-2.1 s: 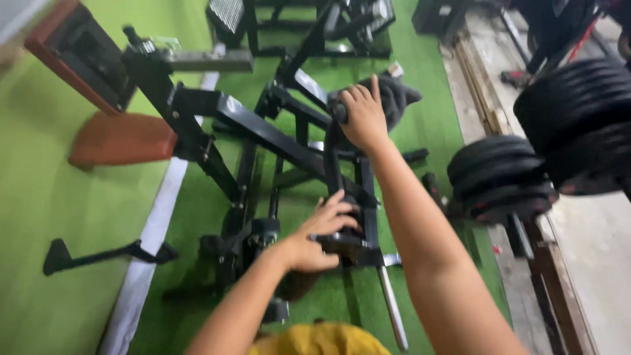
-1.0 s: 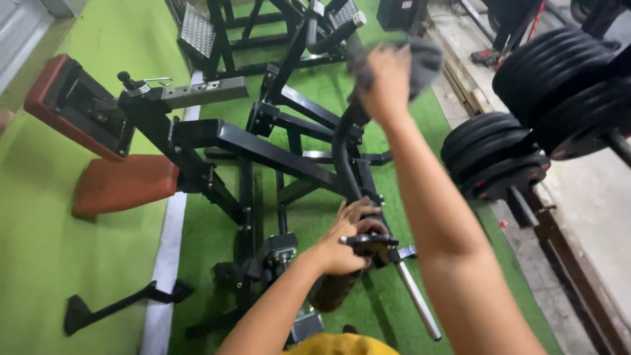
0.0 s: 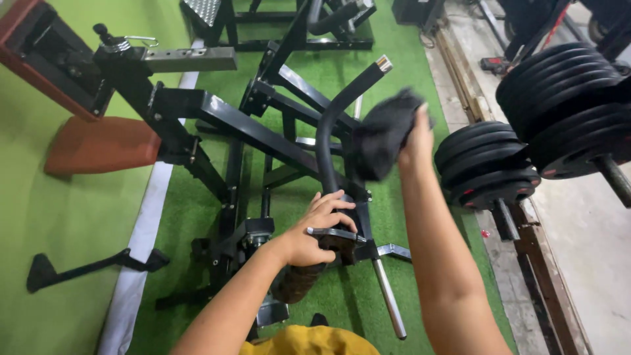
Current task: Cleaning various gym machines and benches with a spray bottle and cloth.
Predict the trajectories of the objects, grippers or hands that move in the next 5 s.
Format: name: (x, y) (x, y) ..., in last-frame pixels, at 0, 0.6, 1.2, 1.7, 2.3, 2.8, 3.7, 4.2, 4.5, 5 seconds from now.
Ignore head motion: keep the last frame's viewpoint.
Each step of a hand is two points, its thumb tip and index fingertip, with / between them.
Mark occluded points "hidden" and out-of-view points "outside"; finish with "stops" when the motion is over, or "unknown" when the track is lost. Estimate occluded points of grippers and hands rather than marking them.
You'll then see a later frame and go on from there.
dark gray cloth: (385, 134) (321, 147) (343, 216) (342, 245) (340, 244) (293, 251) (350, 188) (298, 233) (276, 240) (309, 219)
flat black spray bottle: (335, 235) (331, 229) (310, 229) (310, 228) (251, 241) (236, 248) (231, 243) (219, 242) (224, 245) (241, 243)
left hand: (332, 254)/(350, 232) (327, 248)/(344, 226) (315, 242)/(331, 200) (312, 243)/(334, 202) (265, 244)/(261, 200) (243, 254)/(251, 228) (235, 249)/(243, 230) (224, 245)/(230, 228) (229, 249)/(236, 230) (245, 249)/(252, 229)
right hand: (426, 105)/(406, 101) (331, 130)/(328, 129) (331, 207)/(343, 181) (357, 205)/(346, 203) (361, 212)/(341, 207) (314, 223)/(299, 224) (328, 218)/(314, 190) (282, 256)/(273, 232) (270, 248)/(268, 239) (295, 235)/(287, 225)

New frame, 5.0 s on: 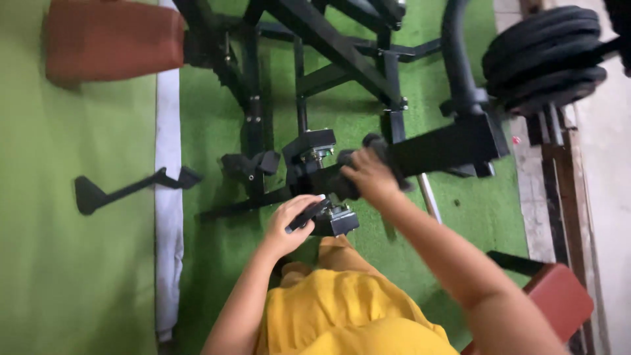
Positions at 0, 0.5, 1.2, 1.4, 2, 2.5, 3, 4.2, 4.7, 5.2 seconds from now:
dark gray cloth: (373, 163) (364, 182) (290, 212) (325, 158) (370, 163) (337, 155) (361, 142) (377, 153) (373, 148) (382, 155)
flat black spray bottle: (307, 215) (317, 217) (274, 237) (268, 236) (281, 198) (288, 192) (295, 193) (312, 203) (317, 200) (319, 205)
left hand: (312, 221)/(318, 198) (321, 225)/(327, 200) (279, 246)/(274, 228) (276, 239)/(274, 215) (285, 201)/(287, 179) (292, 197)/(295, 174) (297, 200)/(304, 179) (314, 209)/(321, 187) (320, 204)/(328, 184) (320, 211)/(332, 191)
right hand: (357, 182)/(346, 170) (374, 176)/(379, 162) (303, 207)/(289, 207) (339, 158)/(343, 143) (327, 155)/(333, 154) (315, 174)/(315, 167) (348, 159)/(344, 153) (358, 151)/(370, 134) (367, 137)/(379, 143) (376, 151)/(390, 146)

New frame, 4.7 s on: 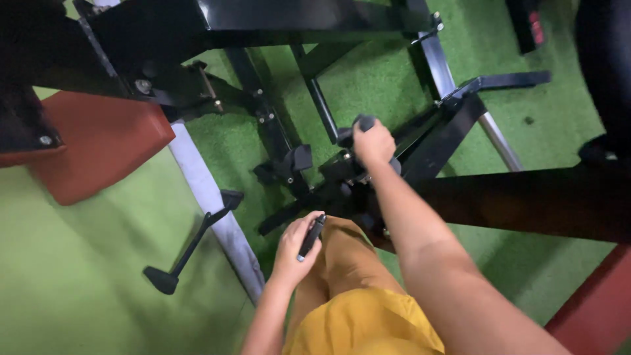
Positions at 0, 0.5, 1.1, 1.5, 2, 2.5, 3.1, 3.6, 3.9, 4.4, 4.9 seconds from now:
dark gray cloth: (367, 136) (381, 140) (338, 233) (351, 249) (406, 212) (401, 197) (388, 197) (374, 190) (388, 210) (355, 252) (384, 256)
flat black spray bottle: (312, 237) (316, 244) (321, 250) (326, 259) (330, 272) (350, 271) (345, 272) (342, 277) (343, 271) (339, 268) (351, 279)
left hand: (318, 239)/(319, 213) (320, 249)/(326, 222) (322, 261)/(329, 234) (330, 265)/(333, 245) (333, 277)/(342, 250) (351, 277)/(362, 249) (346, 277)/(357, 250) (345, 282)/(354, 254) (344, 279)/(356, 252) (334, 279)/(349, 257) (347, 290)/(369, 271)
right hand: (354, 126)/(372, 126) (371, 139)/(387, 125) (357, 211)/(346, 210) (361, 241)/(352, 241) (391, 221)/(413, 197) (360, 194)/(395, 163) (361, 203)/(396, 185) (368, 188)/(393, 164) (377, 217)/(397, 197) (366, 262)/(359, 255) (402, 261)/(391, 253)

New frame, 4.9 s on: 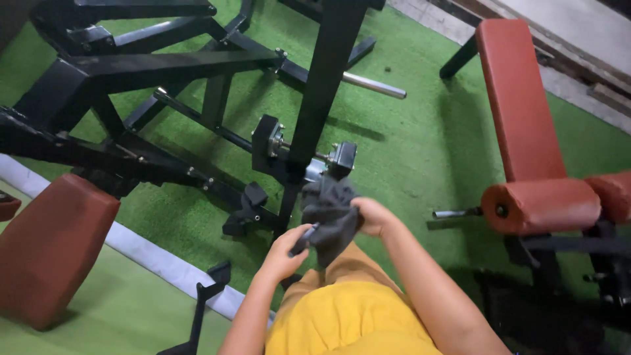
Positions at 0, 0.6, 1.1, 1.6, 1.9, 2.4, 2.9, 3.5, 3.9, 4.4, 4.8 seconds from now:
dark gray cloth: (330, 212) (345, 165) (348, 162) (365, 163) (380, 185) (355, 163) (340, 207) (344, 197) (342, 159) (345, 179) (357, 177)
flat black spray bottle: (303, 240) (318, 227) (338, 228) (344, 223) (338, 222) (341, 231) (343, 225) (356, 210) (352, 215) (362, 212) (361, 218)
left hand: (307, 250)/(309, 225) (325, 233)/(321, 209) (345, 232)/(338, 208) (348, 229)/(345, 206) (344, 227)/(342, 204) (348, 234)/(346, 211) (351, 224)/(349, 204) (358, 218)/(363, 191) (353, 226)/(358, 197) (362, 220)/(366, 194) (362, 228)/(368, 202)
right hand: (345, 206)/(334, 207) (335, 180)/(349, 154) (344, 152)/(351, 156) (373, 159)/(368, 155) (395, 179)/(382, 177) (391, 153)/(367, 154) (352, 175)/(343, 172) (351, 186)/(338, 192) (351, 168)/(348, 168) (327, 159)/(325, 179) (351, 164)/(346, 170)

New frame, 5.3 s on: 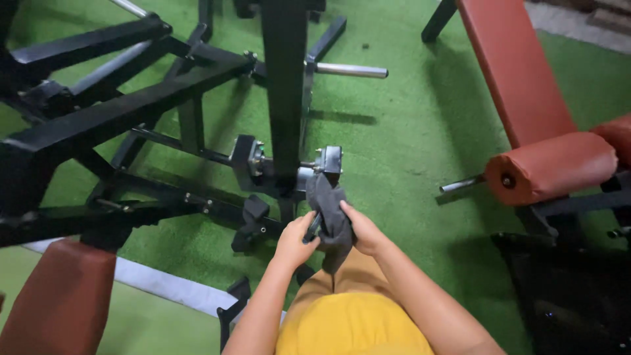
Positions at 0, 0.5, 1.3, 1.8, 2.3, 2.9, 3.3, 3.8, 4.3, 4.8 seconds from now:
dark gray cloth: (332, 217) (313, 203) (280, 58) (277, 39) (297, 39) (324, 59) (337, 60) (321, 38) (360, 85) (358, 61)
flat black spray bottle: (313, 229) (288, 210) (318, 126) (330, 111) (327, 117) (331, 116) (333, 111) (344, 117) (353, 123) (353, 123)
left hand: (318, 240)/(312, 212) (297, 219)/(293, 195) (332, 130)/(276, 95) (335, 124)/(324, 107) (339, 123)/(328, 91) (346, 114)/(325, 96) (345, 117)/(331, 95) (351, 128)/(337, 99) (357, 137)/(342, 122) (362, 134)/(354, 115)
right hand: (343, 202)/(328, 208) (327, 183)/(315, 187) (269, 32)/(277, 10) (284, 38)/(282, 34) (274, 42)/(285, 12) (290, 17)/(294, 22) (338, 34)/(324, 22) (319, 55)/(304, 30) (292, 50)/(309, 38) (300, 27)/(301, 34)

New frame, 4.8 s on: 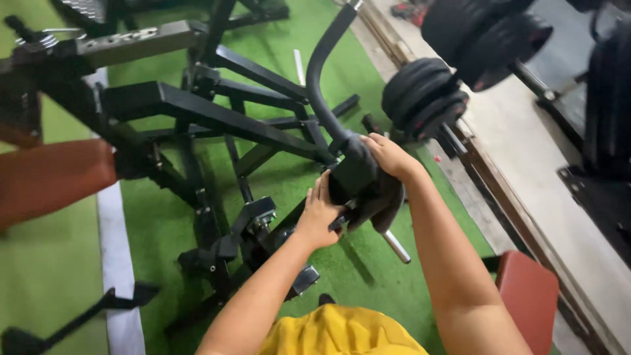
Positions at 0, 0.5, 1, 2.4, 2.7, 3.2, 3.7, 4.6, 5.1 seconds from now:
dark gray cloth: (380, 187) (386, 198) (380, 271) (383, 238) (381, 231) (396, 228) (366, 220) (383, 214) (409, 188)
flat black spray bottle: (342, 218) (347, 223) (331, 214) (368, 248) (363, 258) (389, 256) (386, 264) (380, 258) (385, 257)
left hand: (341, 229)/(347, 214) (344, 230)/(349, 217) (335, 222)/(345, 207) (370, 258)/(372, 236) (370, 260)/(368, 254) (395, 253)/(388, 243) (391, 262)/(384, 254) (384, 261)/(378, 249) (390, 260)/(383, 251)
right hand: (364, 140)/(363, 143) (387, 172)/(383, 177) (404, 230)/(386, 242) (400, 233)/(386, 231) (388, 236)/(380, 227) (396, 225)/(386, 227) (354, 245)/(342, 232) (375, 244)/(363, 235) (394, 198)/(394, 185)

